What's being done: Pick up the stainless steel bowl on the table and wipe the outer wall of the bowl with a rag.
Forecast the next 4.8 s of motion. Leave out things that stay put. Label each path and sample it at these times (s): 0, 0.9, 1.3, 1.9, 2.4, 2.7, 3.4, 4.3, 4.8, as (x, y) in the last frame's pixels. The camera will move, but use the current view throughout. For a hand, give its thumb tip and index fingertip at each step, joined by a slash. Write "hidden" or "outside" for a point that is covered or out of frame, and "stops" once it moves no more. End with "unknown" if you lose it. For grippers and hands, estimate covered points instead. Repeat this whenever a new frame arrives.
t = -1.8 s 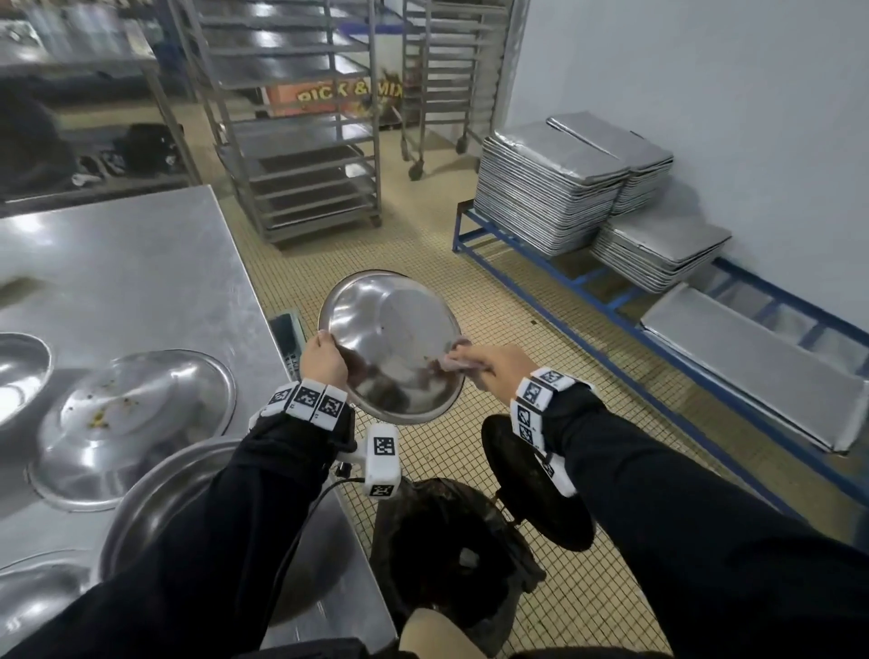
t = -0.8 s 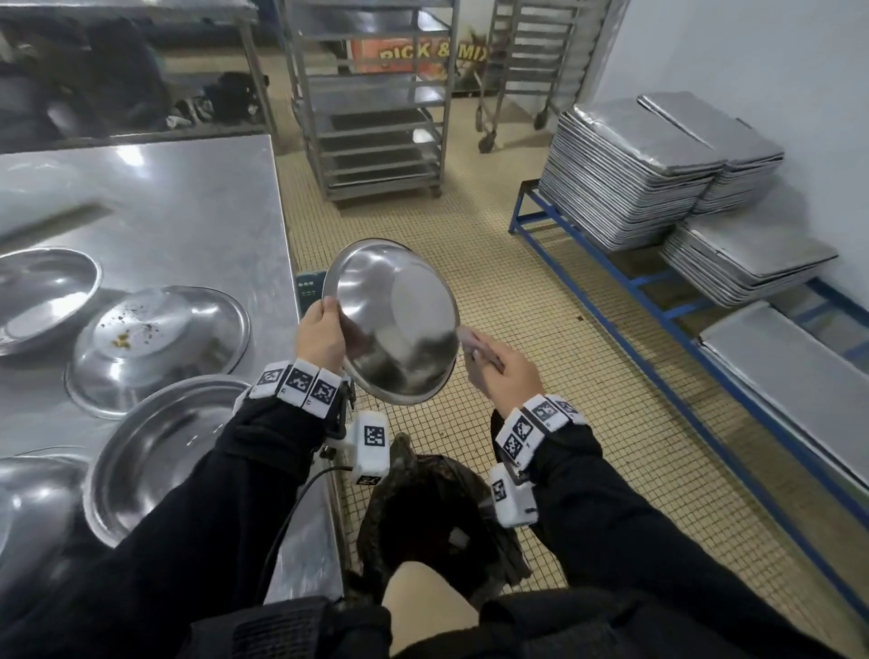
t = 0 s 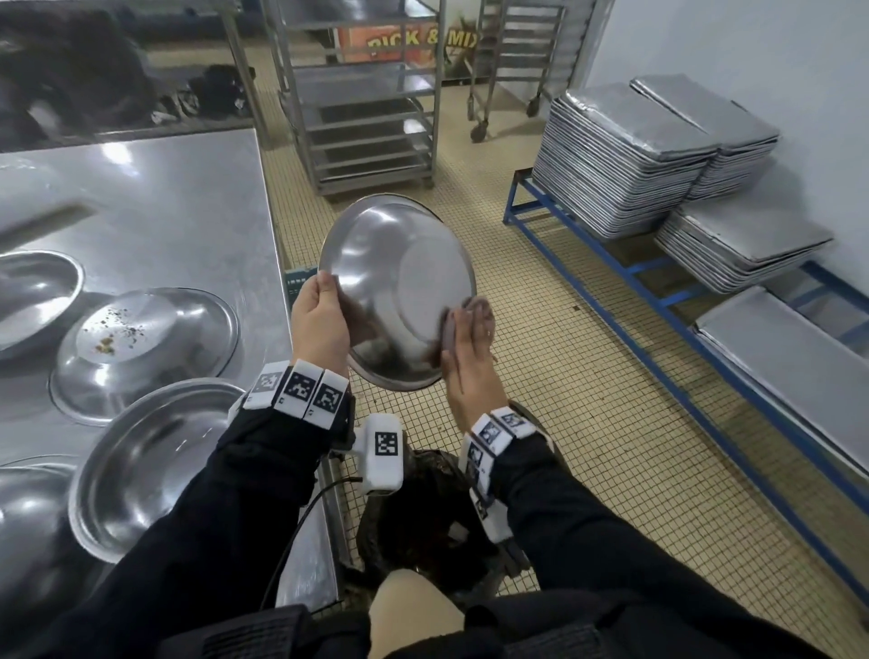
stainless steel bowl with sticker: (398, 291) (410, 304) (429, 326) (428, 350) (426, 344) (434, 340) (455, 361) (452, 369) (444, 348)
small grey-purple rag: (471, 323) (460, 320) (495, 296) (461, 280) (451, 298) (469, 271) (526, 312) (464, 310) (470, 295)
left hand: (326, 272)/(354, 283) (340, 281)/(365, 287) (359, 281)/(382, 292) (393, 289)/(394, 325) (380, 285)/(383, 324) (395, 280)/(397, 318) (405, 314)/(411, 297) (418, 305)/(418, 334) (406, 289)/(408, 323)
right hand: (444, 350)/(463, 306) (427, 347)/(444, 300) (491, 310)/(503, 286) (436, 314)/(438, 282) (438, 324)/(446, 298) (458, 292)/(475, 263) (529, 310)/(524, 313) (467, 321)/(472, 296) (450, 322)/(464, 283)

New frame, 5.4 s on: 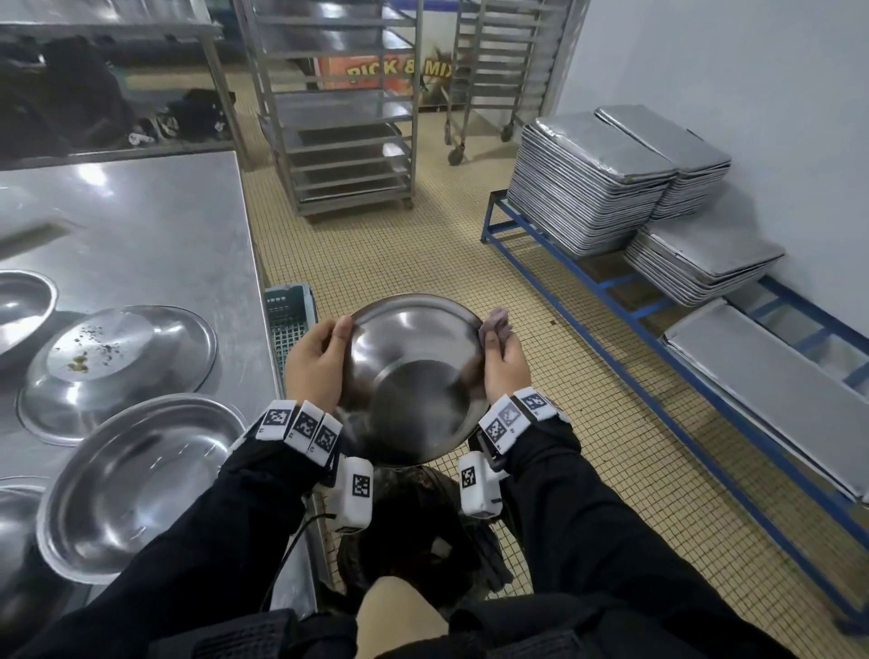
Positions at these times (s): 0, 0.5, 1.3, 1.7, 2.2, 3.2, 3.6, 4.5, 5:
stainless steel bowl with sticker: (413, 378) (420, 400) (423, 377) (420, 371) (426, 365) (420, 395) (434, 364) (431, 359) (429, 373)
small grey-purple rag: (496, 326) (450, 322) (457, 310) (456, 318) (509, 342) (452, 338) (502, 322) (509, 340) (474, 312)
left hand: (346, 318)/(356, 342) (405, 334)/(400, 336) (392, 310)/(387, 343) (383, 308)/(383, 338) (362, 302)/(366, 335) (399, 336)/(394, 365) (380, 306)/(389, 337) (368, 298)/(376, 333) (404, 329)/(400, 302)
right hand: (489, 329)/(485, 332) (454, 331)/(456, 333) (464, 330)/(470, 311) (448, 336)/(457, 309) (511, 342)/(500, 348) (454, 341)/(457, 327) (505, 330)/(499, 322) (513, 339)/(503, 343) (474, 309)/(479, 319)

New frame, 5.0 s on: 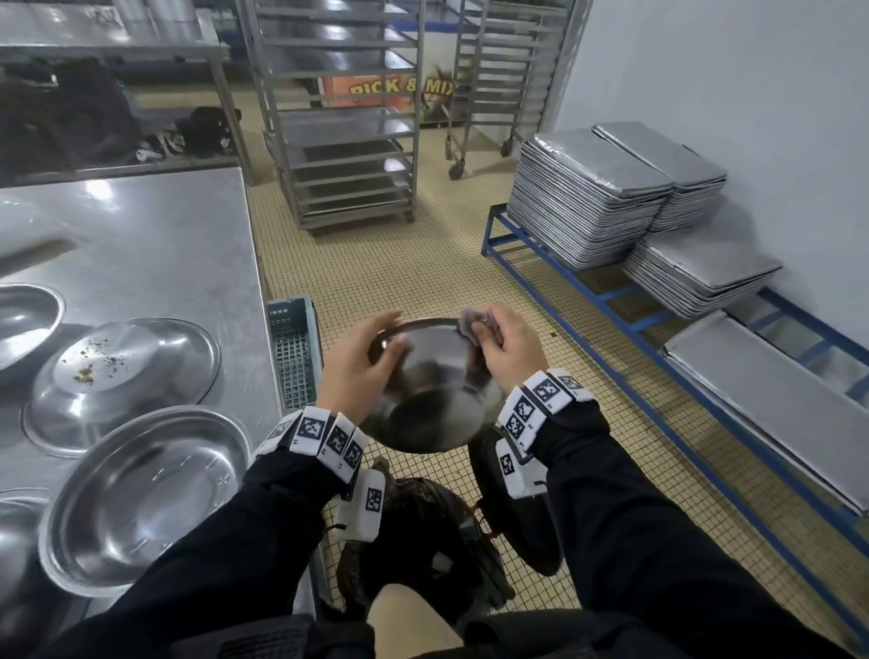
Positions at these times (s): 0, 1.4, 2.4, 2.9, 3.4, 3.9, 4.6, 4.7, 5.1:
stainless steel bowl with sticker: (429, 385) (427, 366) (454, 312) (427, 302) (439, 318) (424, 301) (419, 273) stops
small grey-purple rag: (474, 325) (463, 299) (524, 383) (502, 389) (447, 279) (427, 369) (410, 359) (419, 353) (436, 337)
left hand: (405, 342)/(401, 315) (382, 304)/(395, 340) (398, 326)/(371, 287) (374, 339)/(372, 311) (379, 330)/(382, 317) (365, 313)/(373, 320) (366, 305)/(363, 303) (364, 302)/(360, 301) (355, 294)/(356, 284)
right hand: (473, 322)/(479, 331) (461, 307)/(467, 296) (518, 365)/(528, 349) (521, 349)/(508, 353) (452, 298)/(454, 277) (438, 359)/(430, 347) (425, 376)/(413, 364) (430, 362)/(421, 340) (419, 361)/(427, 329)

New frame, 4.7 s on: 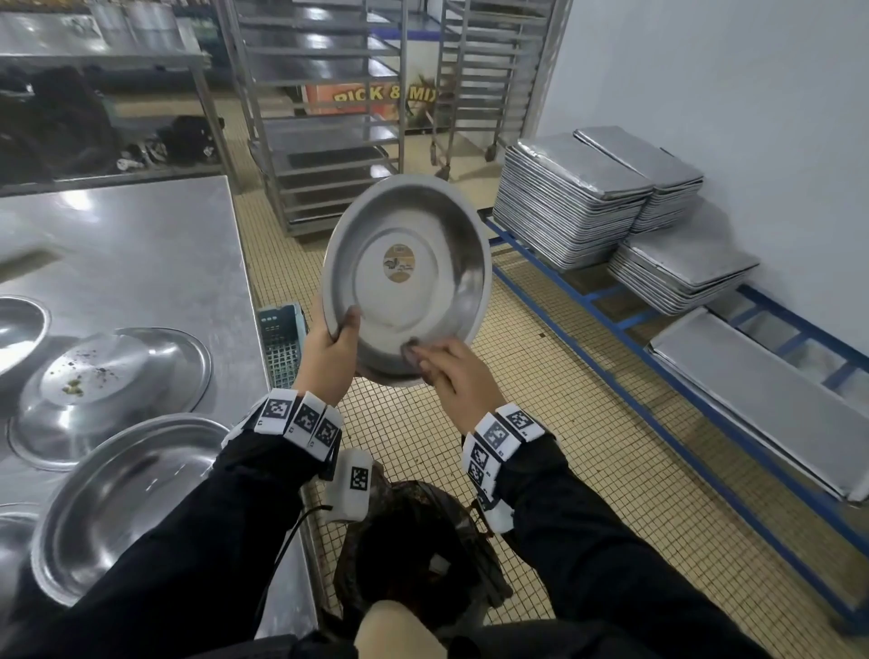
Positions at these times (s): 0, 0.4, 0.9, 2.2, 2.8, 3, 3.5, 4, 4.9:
stainless steel bowl with sticker: (406, 279) (410, 281) (406, 280) (376, 296) (415, 281) (415, 271) (413, 307) (375, 257) (387, 305)
small grey-purple rag: (413, 355) (429, 339) (462, 316) (415, 343) (397, 343) (440, 330) (507, 303) (470, 325) (405, 367)
left hand: (358, 306)/(353, 305) (349, 297)/(349, 288) (346, 293)/(347, 280) (329, 321)/(327, 310) (361, 289)/(363, 282) (359, 282)/(365, 273) (346, 312)/(352, 308) (347, 322)/(334, 295) (326, 310)/(334, 305)
right hand: (424, 363)/(414, 342) (413, 362)/(420, 331) (437, 339)/(449, 305) (392, 362)/(392, 339) (392, 355)/(385, 329) (432, 346)/(427, 315) (490, 303)/(503, 310) (465, 314)/(461, 317) (385, 385)/(381, 356)

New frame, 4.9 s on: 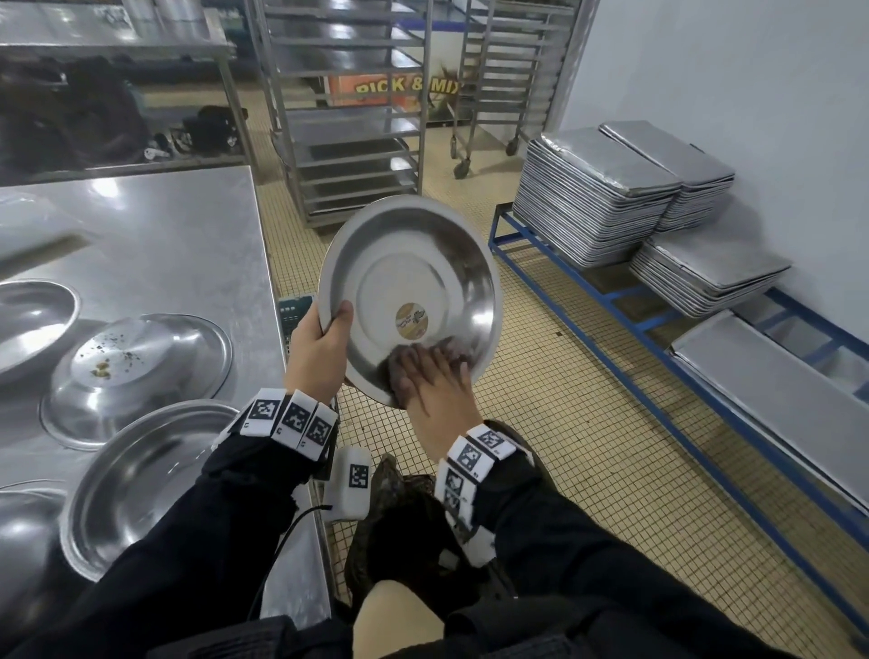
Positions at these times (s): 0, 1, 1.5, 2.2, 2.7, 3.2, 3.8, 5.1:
stainless steel bowl with sticker: (409, 299) (425, 295) (396, 283) (401, 333) (414, 344) (420, 309) (374, 296) (413, 325)
small grey-purple rag: (424, 361) (519, 317) (491, 333) (457, 356) (486, 334) (515, 317) (475, 322) (499, 309)
left hand: (347, 301)/(355, 297) (369, 324)/(354, 298) (353, 329)/(354, 313) (337, 320)/(349, 331) (350, 326)/(364, 328) (355, 321)/(344, 289) (329, 323)/(327, 304) (344, 314)/(361, 314)
right hand: (403, 379)/(399, 350) (504, 316)/(514, 318) (494, 330)/(490, 330) (440, 385)/(437, 352) (472, 360)/(479, 315) (500, 321)/(512, 320) (467, 332)/(473, 323) (495, 312)/(506, 304)

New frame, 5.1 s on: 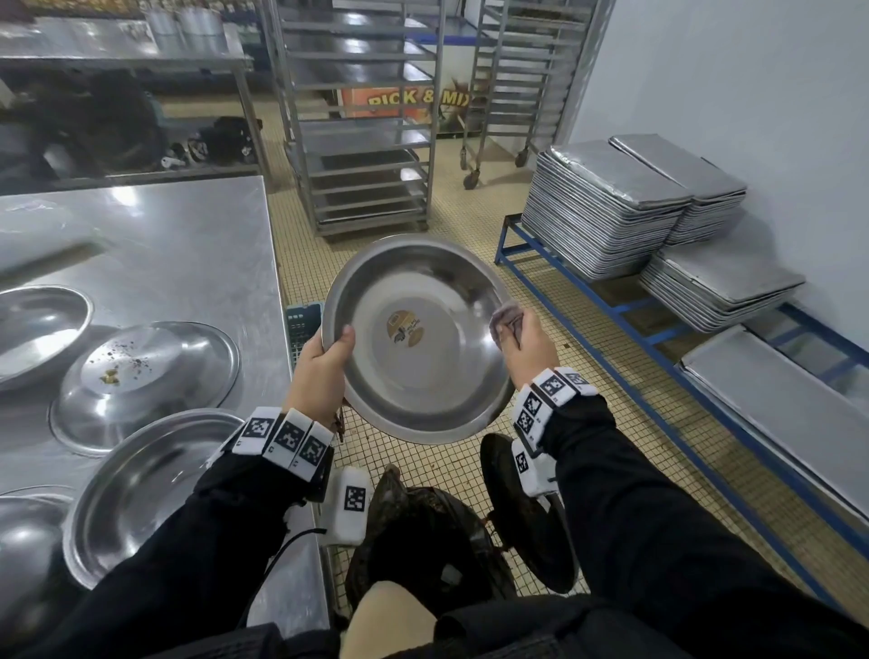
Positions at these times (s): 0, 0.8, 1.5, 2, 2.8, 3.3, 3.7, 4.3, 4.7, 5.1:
stainless steel bowl with sticker: (420, 338) (432, 338) (433, 322) (426, 306) (430, 317) (423, 350) (432, 325) (419, 356) (409, 315) (338, 338)
small grey-purple rag: (506, 323) (530, 314) (531, 328) (511, 347) (520, 352) (523, 328) (518, 359) (519, 324) (492, 362) (450, 352)
left hand: (351, 327)/(367, 327) (354, 322)/(381, 327) (352, 316)/(387, 312) (390, 343)/(399, 346) (377, 348)/(399, 356) (348, 331)/(372, 334) (387, 358)/(398, 362) (336, 333)/(356, 339) (361, 351)/(381, 355) (228, 351)/(246, 348)
right hand: (502, 327)/(513, 318) (522, 316)/(522, 314) (523, 332)/(525, 328) (501, 344)/(510, 344) (508, 349)/(515, 351) (514, 331)/(516, 332) (505, 356)/(515, 356) (508, 327)/(510, 328) (477, 361)/(492, 361) (435, 353)/(446, 348)

